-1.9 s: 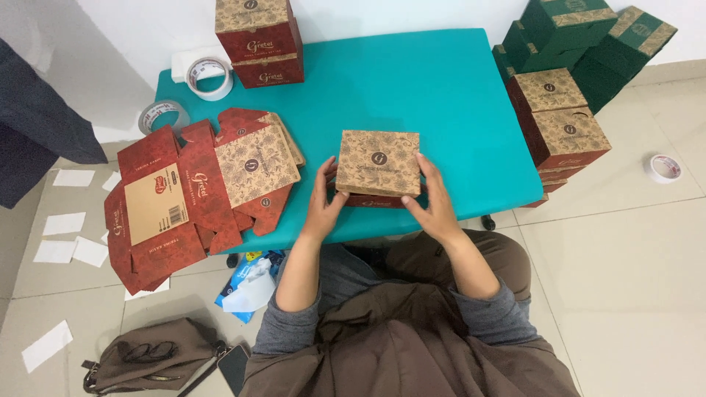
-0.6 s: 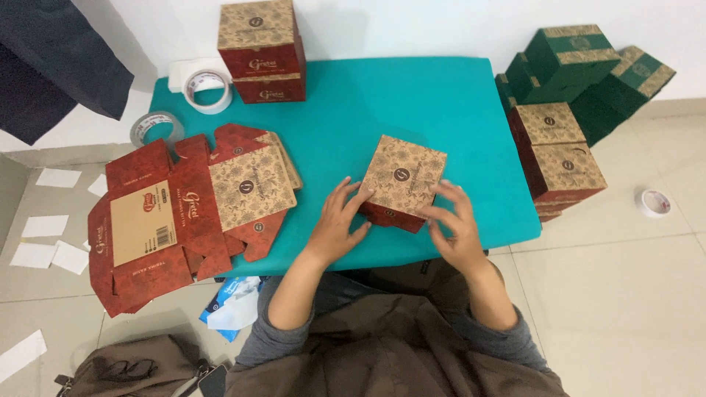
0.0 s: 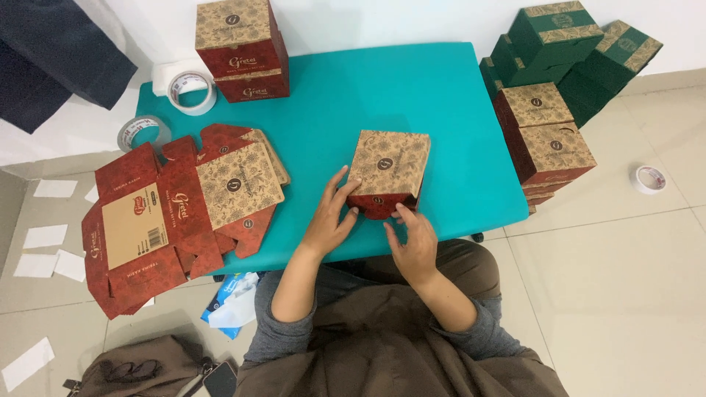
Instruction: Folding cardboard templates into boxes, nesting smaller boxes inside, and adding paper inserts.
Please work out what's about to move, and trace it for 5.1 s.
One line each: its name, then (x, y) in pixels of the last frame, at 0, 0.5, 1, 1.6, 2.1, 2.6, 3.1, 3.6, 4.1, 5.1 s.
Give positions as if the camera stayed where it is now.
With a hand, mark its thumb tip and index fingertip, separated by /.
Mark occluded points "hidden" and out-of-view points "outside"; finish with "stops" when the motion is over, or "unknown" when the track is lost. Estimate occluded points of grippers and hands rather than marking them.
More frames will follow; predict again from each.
red and tan floral cardboard box: (389, 173) (387, 173) (390, 172) (396, 174) (380, 178) (377, 176) (368, 180) (370, 181) (369, 178) (361, 177)
left hand: (352, 208)/(361, 181) (359, 205)/(363, 181) (362, 208)/(365, 181) (361, 208)/(365, 180) (357, 229)/(352, 199) (365, 212)/(368, 194) (341, 209)/(347, 196) (349, 211)/(340, 187) (352, 215)/(330, 189) (383, 230)/(390, 210)
right hand: (389, 223)/(397, 203) (394, 211)/(391, 198) (397, 205)/(394, 200) (404, 220)/(410, 206) (420, 222)/(422, 211) (426, 194)/(428, 170) (417, 191)/(420, 177) (413, 199)/(417, 183) (415, 196)/(418, 184) (405, 194)/(406, 184)

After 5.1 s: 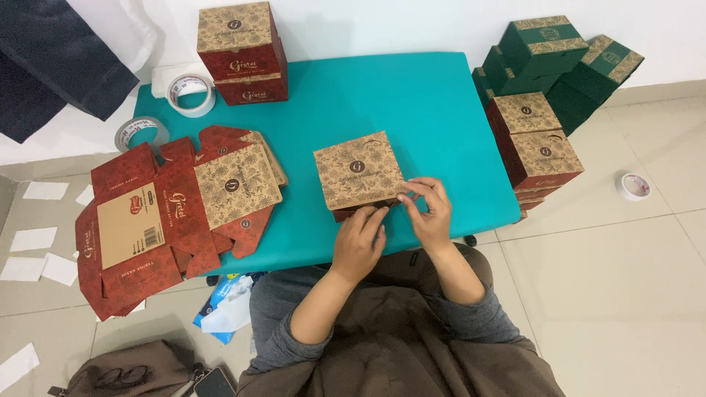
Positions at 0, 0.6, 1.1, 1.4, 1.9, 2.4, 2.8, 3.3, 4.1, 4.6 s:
left hand: (380, 227)/(387, 208) (374, 226)/(384, 212) (383, 230)/(394, 217) (385, 231)/(397, 219) (351, 221)/(357, 207) (342, 212)/(344, 191) (337, 200)/(341, 182) (343, 204)/(343, 186) (352, 209)/(332, 174) (357, 213)/(334, 174)
right hand: (401, 192)/(403, 182) (398, 203)/(395, 191) (400, 197)/(400, 190) (399, 197)/(399, 192) (406, 199)/(401, 198) (405, 200)/(401, 188) (402, 202)/(402, 179) (405, 198)/(404, 175) (405, 198)/(408, 172) (355, 225)/(357, 207)

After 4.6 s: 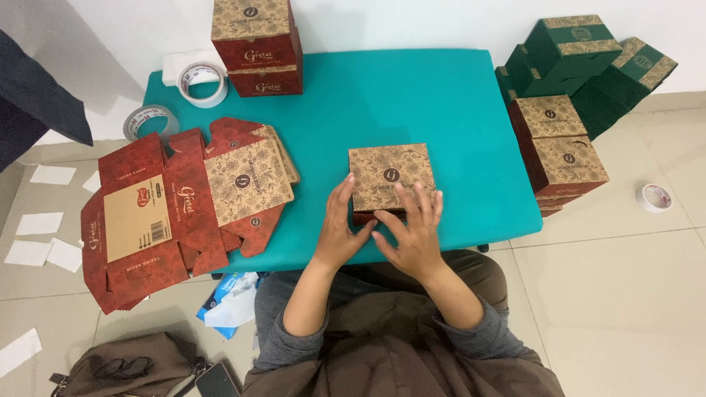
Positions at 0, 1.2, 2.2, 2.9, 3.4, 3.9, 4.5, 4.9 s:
red and tan floral cardboard box: (392, 182) (398, 178) (399, 181) (397, 181) (396, 180) (402, 178) (299, 102) (228, 1)
left hand: (375, 219)/(354, 179) (372, 220)/(354, 181) (369, 219)/(364, 193) (368, 212)/(372, 194) (368, 213)/(349, 177) (386, 229)/(366, 195) (280, 142)/(247, 108) (210, 30)/outside
right hand: (372, 232)/(375, 213) (360, 218)/(367, 204) (389, 217)/(386, 206) (416, 212)/(410, 198) (415, 213)/(430, 181) (425, 214)/(446, 184) (328, 151)/(344, 107) (251, 36)/outside

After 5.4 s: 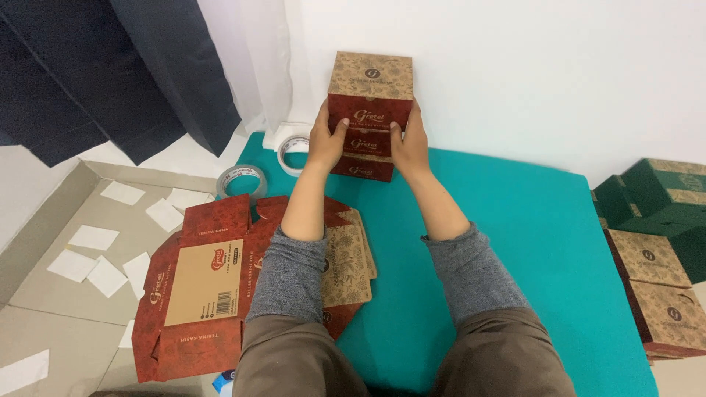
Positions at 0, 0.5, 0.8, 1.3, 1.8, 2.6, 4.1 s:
red and tan floral cardboard box: (371, 90) (364, 108) stops
flat red and tan box template: (252, 281) (252, 281) (256, 269) (262, 268) (263, 269) (257, 279) (198, 382)
left hand: (346, 120)/(328, 98) (335, 156)/(319, 125) (313, 302)/(293, 270) (322, 346)/(296, 292) (321, 357)/(304, 302) (319, 364)/(301, 305) outside
right hand: (395, 121)/(413, 95) (391, 158)/(406, 127) (344, 306)/(339, 264) (336, 335)/(339, 278) (337, 322)/(338, 283) (333, 335)/(336, 294) (402, 363)/(398, 367)

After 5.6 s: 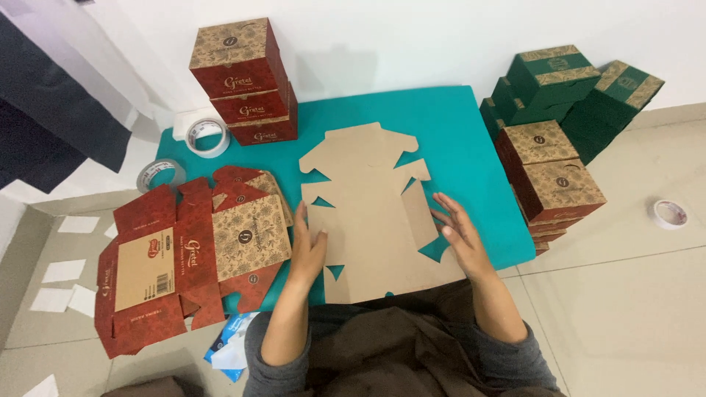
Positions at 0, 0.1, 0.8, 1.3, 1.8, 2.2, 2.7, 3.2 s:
flat red and tan box template: (370, 215) (374, 211) (379, 199) (377, 184) stops
left hand: (323, 232)/(303, 202) (315, 230)/(302, 204) (356, 283)/(354, 263) (346, 251)/(343, 247) (370, 248)/(372, 224) (368, 253)/(357, 225) (373, 255)/(354, 220) (352, 249)/(346, 233)
right hand: (441, 223)/(440, 193) (447, 228)/(450, 196) (425, 278)/(423, 248) (442, 235)/(443, 224) (405, 241)/(399, 217) (403, 245)/(416, 214) (392, 249)/(404, 217) (425, 234)/(425, 233)

